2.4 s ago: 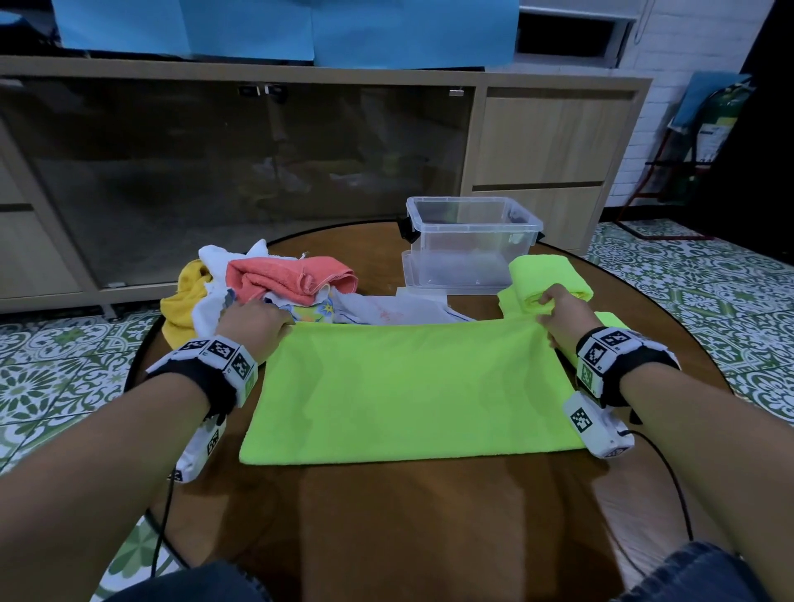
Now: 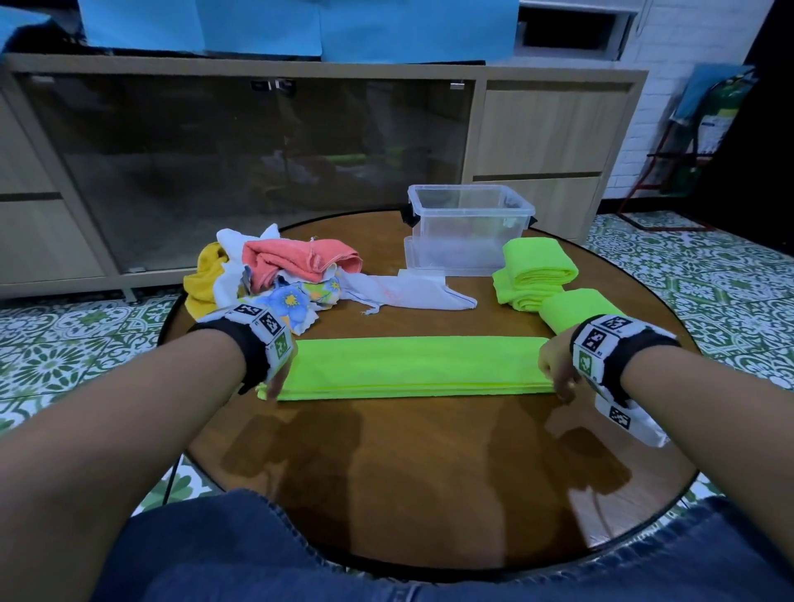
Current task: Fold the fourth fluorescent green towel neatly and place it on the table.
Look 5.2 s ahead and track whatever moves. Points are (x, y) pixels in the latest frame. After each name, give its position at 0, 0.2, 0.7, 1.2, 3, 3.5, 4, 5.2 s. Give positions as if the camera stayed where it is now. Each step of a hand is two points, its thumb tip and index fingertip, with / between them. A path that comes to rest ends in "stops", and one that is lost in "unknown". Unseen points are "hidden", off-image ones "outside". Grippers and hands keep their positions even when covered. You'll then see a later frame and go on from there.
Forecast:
fluorescent green towel: (416, 367) (416, 366) (414, 357) (415, 352) (411, 350) (388, 341) (417, 351) (409, 351)
left hand: (286, 374)/(272, 366) (290, 346)/(275, 356) (296, 337)/(288, 334) (420, 343)/(416, 315) (330, 353)/(321, 329) (462, 350)/(448, 325) (340, 348)/(321, 331) (323, 322)/(303, 293)
right hand: (557, 392)/(560, 381) (532, 344)/(557, 342) (531, 333)/(532, 323) (418, 353)/(424, 327) (492, 355)/(507, 327) (493, 360)/(507, 330) (490, 360)/(503, 331) (495, 352)/(509, 324)

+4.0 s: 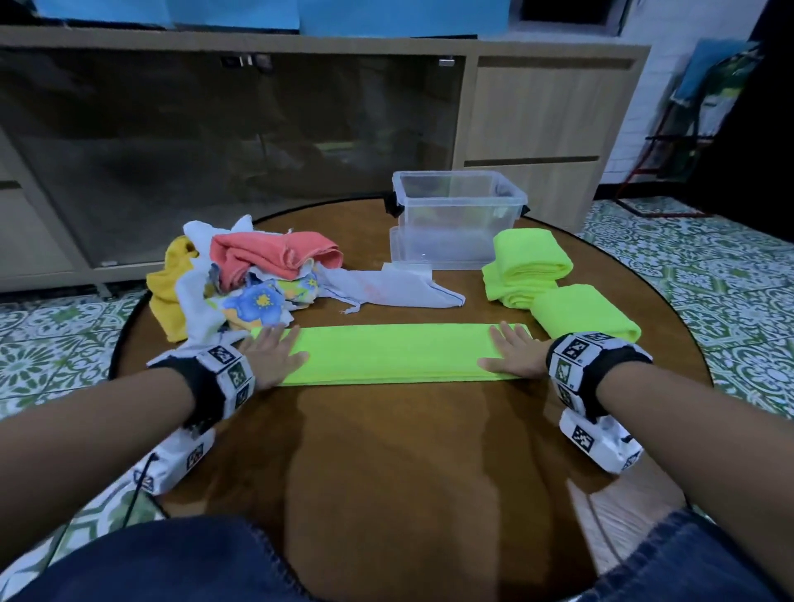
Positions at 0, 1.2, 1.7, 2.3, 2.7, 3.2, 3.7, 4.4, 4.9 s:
fluorescent green towel: (399, 354) (391, 354) (379, 353) (368, 338) (385, 338) (393, 340) (389, 352) (381, 360) (392, 358)
left hand: (314, 354)/(297, 332) (298, 323)/(277, 291) (260, 338)/(237, 336) (262, 337)/(248, 338) (264, 333)/(256, 314) (290, 329)/(275, 289) (337, 313)/(319, 273) (348, 351)/(350, 317) (368, 364)/(360, 329)
right hand: (478, 363)/(493, 330) (484, 355)/(499, 323) (446, 334)/(459, 300) (297, 373)/(314, 328) (307, 371)/(325, 325) (324, 373)/(339, 324) (359, 303)/(368, 317) (370, 336)/(376, 336) (371, 337)/(382, 304)

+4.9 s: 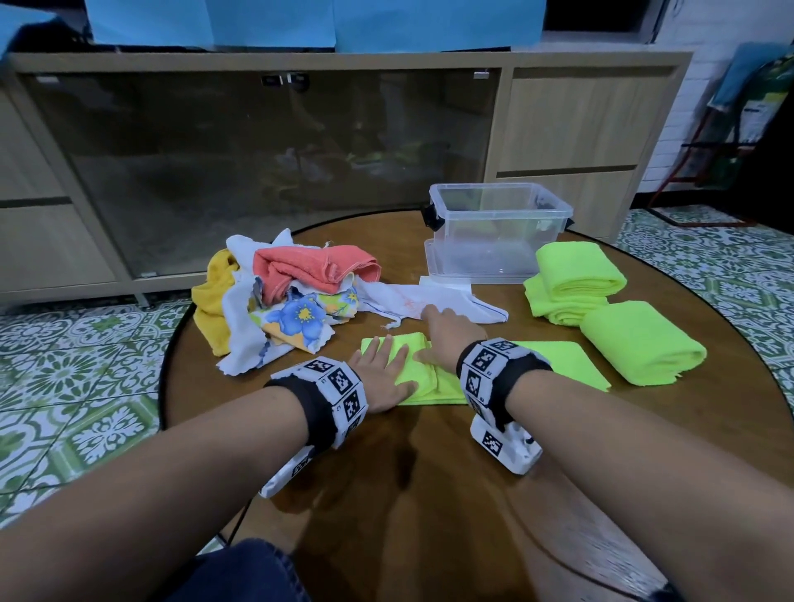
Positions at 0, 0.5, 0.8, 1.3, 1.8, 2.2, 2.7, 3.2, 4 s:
fluorescent green towel: (437, 376) (442, 378) (450, 390) (448, 380) (460, 370) (453, 371) (421, 372) (430, 370) (423, 370)
left hand: (414, 382)/(403, 346) (413, 380)/(402, 350) (395, 379)/(391, 341) (390, 369)/(383, 340) (378, 368)/(382, 338) (354, 359)/(361, 333) (350, 360)/(351, 329) (372, 360)/(370, 319) (435, 352)/(418, 321)
right hand: (415, 354)/(425, 320) (437, 347)/(416, 322) (410, 376)/(412, 340) (424, 362)/(421, 331) (498, 380)/(484, 342) (506, 351)/(512, 330) (430, 388)/(437, 350) (449, 327)/(437, 335) (418, 316)/(392, 332)

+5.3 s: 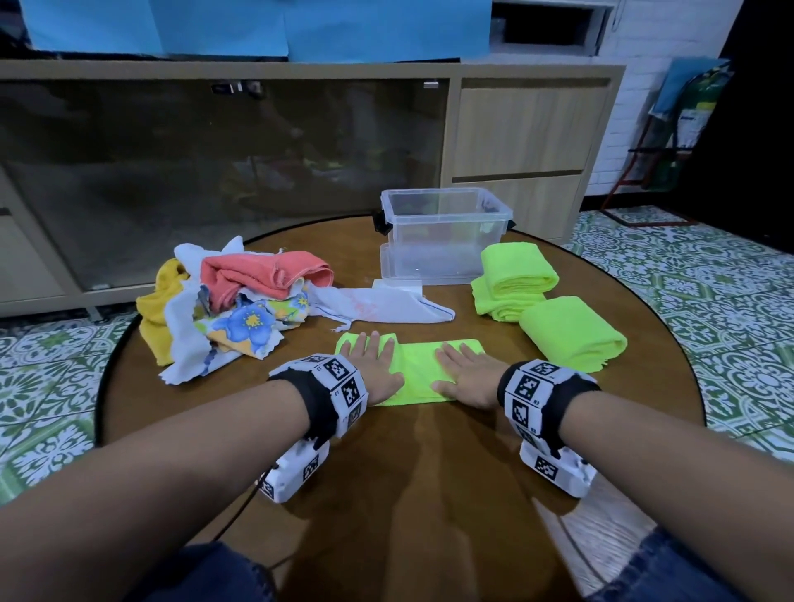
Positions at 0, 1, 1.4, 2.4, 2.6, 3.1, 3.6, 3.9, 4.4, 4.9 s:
fluorescent green towel: (414, 371) (385, 370) (377, 367) (439, 361) (449, 358) (455, 358) (432, 347) (413, 328) (412, 319) (489, 330)
left hand: (398, 371)/(388, 336) (355, 346)/(331, 356) (348, 339)/(355, 353) (431, 352)/(427, 317) (440, 351)/(422, 322) (452, 346)/(402, 317) (432, 314)/(394, 316) (416, 302)/(375, 292) (413, 297)/(377, 284) (449, 353)/(442, 316)
right hand: (433, 383)/(439, 351) (411, 329)/(405, 332) (390, 335)/(392, 349) (442, 344)/(442, 344) (457, 344)/(454, 343) (459, 337)/(484, 358) (449, 334)/(466, 349) (440, 321)/(432, 332) (439, 288)/(420, 304) (512, 303)/(523, 300)

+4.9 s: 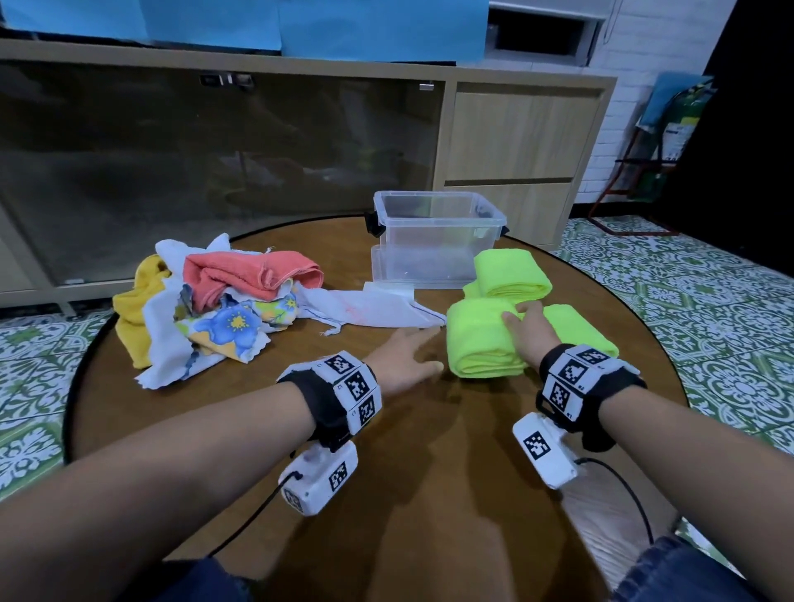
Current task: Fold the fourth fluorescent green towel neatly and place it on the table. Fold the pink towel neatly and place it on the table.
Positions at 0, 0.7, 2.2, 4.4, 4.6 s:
fluorescent green towel: (484, 338) (479, 354) (467, 340) stops
pink towel: (251, 273) (271, 266) (294, 333) (374, 341) (356, 326)
left hand: (442, 360)/(435, 322) (267, 290)/(275, 276) (340, 273)/(344, 272) unknown
right hand: (506, 309)/(516, 307) (470, 365)/(483, 331) (333, 288)/(328, 268) (490, 285)/(487, 284) (525, 275)/(520, 272)

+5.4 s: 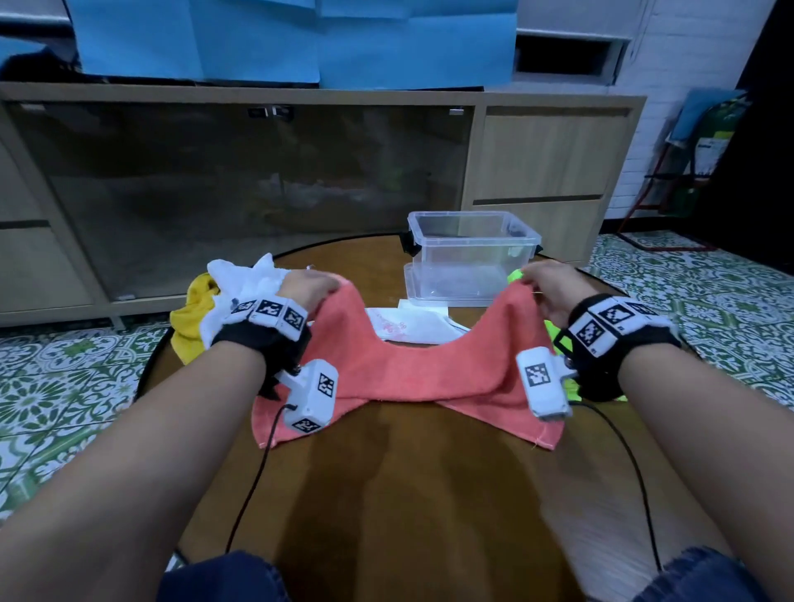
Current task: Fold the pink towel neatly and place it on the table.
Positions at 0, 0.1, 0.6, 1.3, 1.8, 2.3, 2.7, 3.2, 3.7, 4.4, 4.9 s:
pink towel: (416, 371) (419, 372) (421, 369) (419, 372) (420, 368) (418, 368) (408, 345) (405, 336) (401, 336) (410, 349) (411, 346)
left hand: (338, 284)/(339, 288) (380, 290)/(383, 288) (416, 316)/(417, 314) (408, 308)/(410, 312) (415, 311)/(416, 313) (427, 310)/(422, 313) (369, 242)/(374, 244) (319, 257)/(325, 255) (310, 264)/(333, 251) (341, 280)/(341, 277) (328, 283)/(331, 286)
right hand: (518, 281)/(520, 279) (475, 283)/(471, 279) (443, 315)/(431, 308) (437, 307)/(433, 303) (427, 315)/(433, 311) (420, 313)/(434, 311) (458, 343)/(463, 352) (483, 291)/(485, 279) (473, 274)/(468, 260) (484, 277)/(495, 284) (478, 268)/(480, 273)

